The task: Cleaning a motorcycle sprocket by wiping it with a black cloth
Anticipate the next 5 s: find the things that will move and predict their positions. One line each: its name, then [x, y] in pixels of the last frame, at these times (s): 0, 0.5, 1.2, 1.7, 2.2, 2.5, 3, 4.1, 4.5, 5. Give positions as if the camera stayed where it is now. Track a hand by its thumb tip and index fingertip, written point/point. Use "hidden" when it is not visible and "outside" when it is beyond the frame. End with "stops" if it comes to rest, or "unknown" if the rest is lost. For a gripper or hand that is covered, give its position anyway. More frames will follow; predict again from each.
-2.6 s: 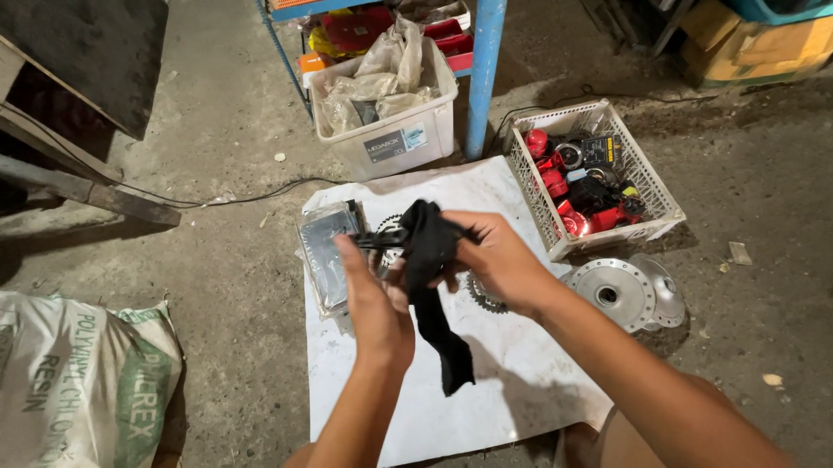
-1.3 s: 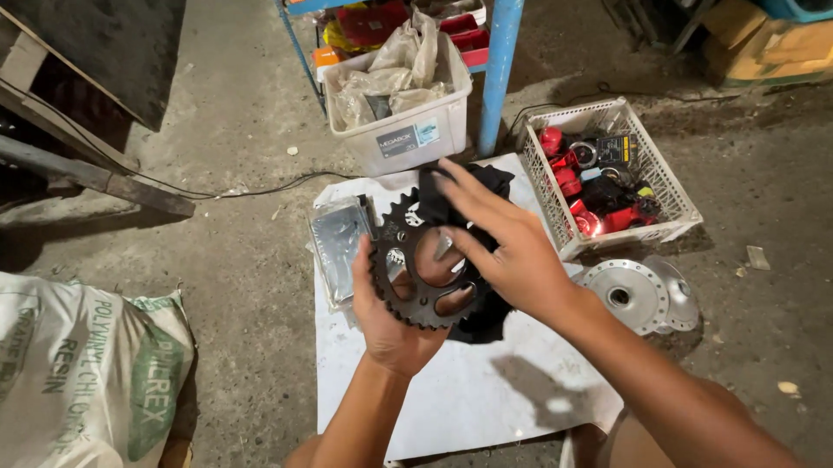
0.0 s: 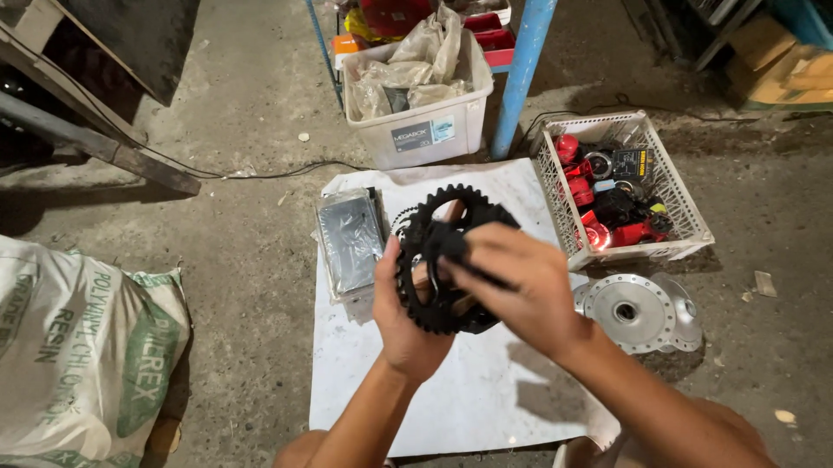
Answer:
black sprocket: [446, 260] [449, 257] [411, 246] [405, 250] [407, 248] [402, 245] [456, 268] [435, 258] [467, 279] [467, 279]
black cloth: [466, 254] [473, 251] [448, 264] [436, 281] [436, 277] [457, 262] [509, 246] [509, 244] [502, 211] [496, 221]
left hand: [373, 226]/[476, 240] [385, 245]/[469, 236] [347, 234]/[397, 195] [342, 242]/[397, 203] [333, 231]/[399, 205] [310, 239]/[391, 212] [384, 255]/[466, 233] [364, 245]/[443, 200] [412, 258]/[479, 234] [418, 258]/[487, 248]
right hand: [444, 265]/[447, 263] [447, 256]/[450, 259] [433, 303]/[424, 302] [430, 330]/[430, 333] [422, 318]/[412, 303] [449, 286]/[440, 270] [481, 240]/[482, 218] [495, 225]/[493, 211] [487, 229]/[490, 207] [468, 245]/[467, 218]

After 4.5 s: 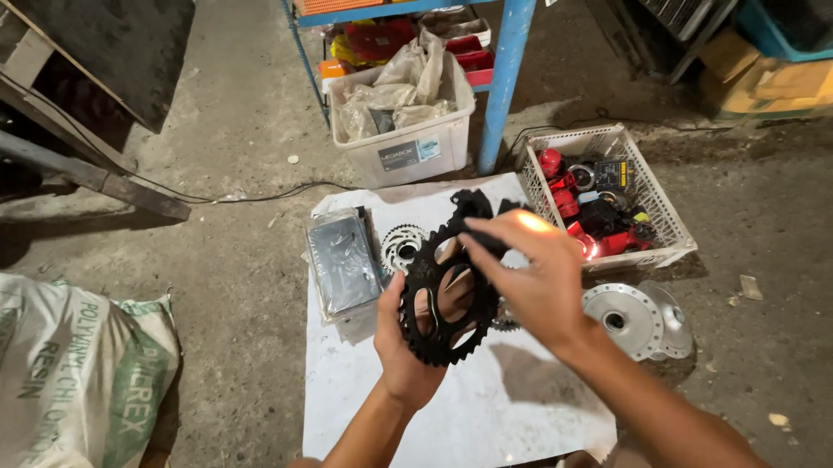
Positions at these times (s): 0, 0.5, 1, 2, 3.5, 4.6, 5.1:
black sprocket: [449, 294] [449, 294] [441, 291] [401, 267] [437, 293] [436, 280] [429, 297]
black cloth: [479, 227] [473, 236] [466, 232] [466, 313] [454, 352] [447, 310] [445, 362]
left hand: [395, 276]/[460, 249] [401, 275]/[468, 263] [395, 269]/[459, 270] [351, 263]/[403, 209] [368, 302]/[376, 194] [401, 268]/[397, 213] [402, 284]/[413, 225]
right hand: [465, 245]/[467, 224] [447, 261]/[445, 235] [438, 269]/[433, 242] [449, 286]/[439, 263] [461, 277]/[447, 288] [448, 272]/[438, 286] [445, 284]/[436, 289]

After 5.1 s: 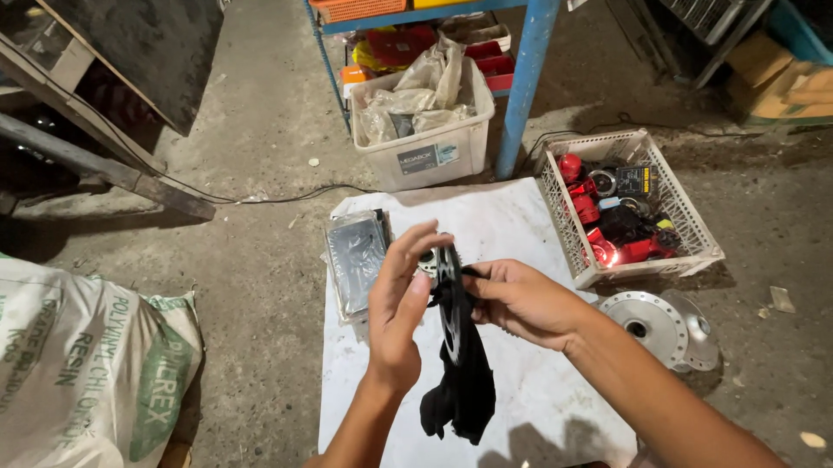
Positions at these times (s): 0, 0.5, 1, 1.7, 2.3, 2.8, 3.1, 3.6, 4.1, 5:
black sprocket: [449, 299] [463, 286] [463, 279] [466, 279] [459, 281] [453, 265] [468, 273] [444, 260] [449, 262] [436, 260]
black cloth: [465, 364] [474, 315] [472, 357] [479, 335] [482, 327] [464, 340] [483, 354] [481, 270] [456, 356] [465, 287]
left hand: [426, 283]/[437, 226] [443, 288]/[438, 219] [399, 285]/[429, 258] [414, 275]/[429, 245] [455, 275]/[448, 237] [473, 313]/[437, 214] [500, 346]/[452, 214] [482, 313]/[417, 203] [491, 320]/[428, 208] [476, 296]/[406, 208]
right hand: [466, 286]/[457, 291] [474, 276]/[462, 284] [473, 273]/[455, 280] [476, 274]/[459, 283] [473, 280]/[462, 292] [469, 294]/[471, 312] [482, 272]/[479, 282] [481, 280]/[459, 253] [499, 308]/[471, 297] [488, 292]/[451, 272]

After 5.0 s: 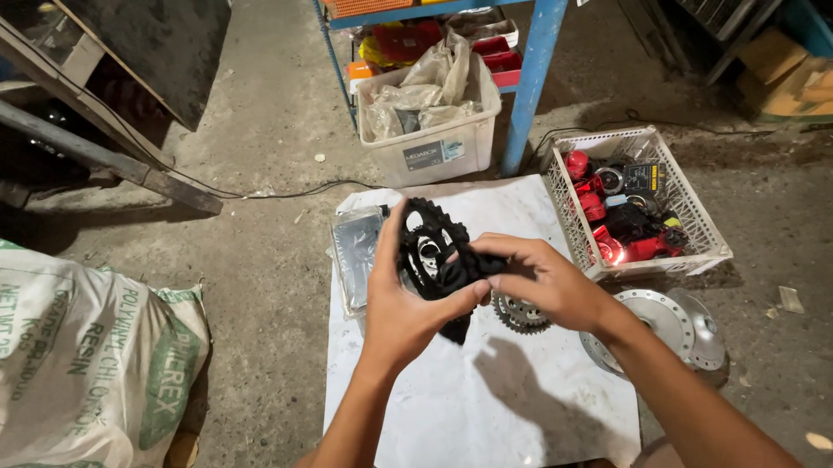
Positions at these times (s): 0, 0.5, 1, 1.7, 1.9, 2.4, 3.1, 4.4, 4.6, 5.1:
black sprocket: [440, 252] [450, 256] [480, 258] [412, 246] [417, 247] [419, 248] [420, 248] [466, 289] [451, 279] [464, 281]
black cloth: [469, 279] [487, 344] [481, 310] [449, 310] [449, 329] [450, 328] [465, 328] [506, 272] [477, 276] [489, 343]
left hand: [480, 289]/[410, 200] [488, 303]/[423, 197] [438, 229]/[413, 250] [460, 254]/[370, 217] [473, 271]/[374, 204] [483, 273]/[382, 199] [486, 283]/[367, 191] [495, 344]/[443, 205] [468, 326]/[442, 209] [503, 348]/[439, 213]
right hand: [492, 285]/[455, 265] [472, 283]/[474, 291] [476, 246]/[483, 267] [448, 308]/[459, 292] [462, 308]/[463, 297] [462, 322]/[451, 306] [461, 303]/[457, 273] [493, 260]/[484, 238] [455, 306]/[446, 274] [478, 279]/[465, 266]

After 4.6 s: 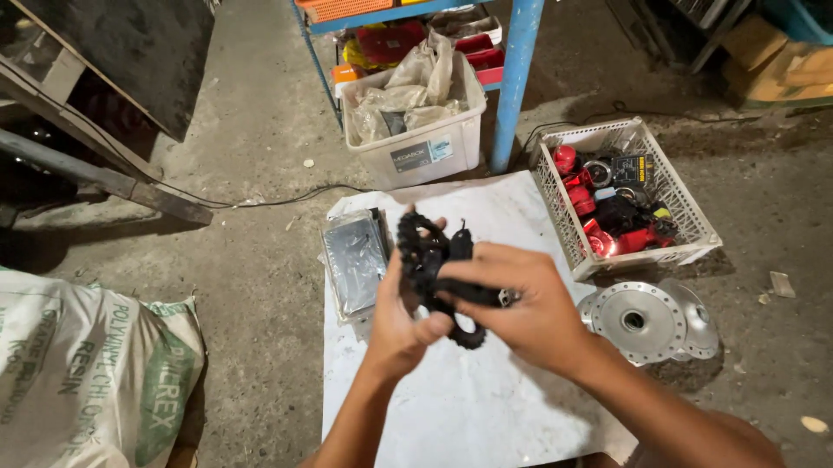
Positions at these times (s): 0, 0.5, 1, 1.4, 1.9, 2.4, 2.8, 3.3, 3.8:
black sprocket: [436, 279] [450, 282] [435, 266] [434, 263] [434, 266] [438, 260] [442, 261] [438, 271] [438, 276]
black cloth: [462, 276] [476, 343] [459, 293] [488, 315] [463, 284] [471, 329] [467, 294] [478, 310] [476, 262]
left hand: [452, 327]/[427, 210] [490, 348]/[424, 214] [482, 319]/[403, 211] [479, 310]/[396, 207] [481, 308]/[400, 206] [492, 308]/[400, 203] [480, 279]/[400, 202] [405, 237]/[435, 250] [380, 235]/[444, 221]
right hand: [441, 307]/[430, 275] [464, 279]/[450, 266] [473, 264]/[452, 293] [520, 211]/[510, 233] [471, 281]/[457, 281] [479, 283]/[454, 284] [481, 267]/[458, 263] [480, 275]/[459, 284] [472, 243]/[473, 231]

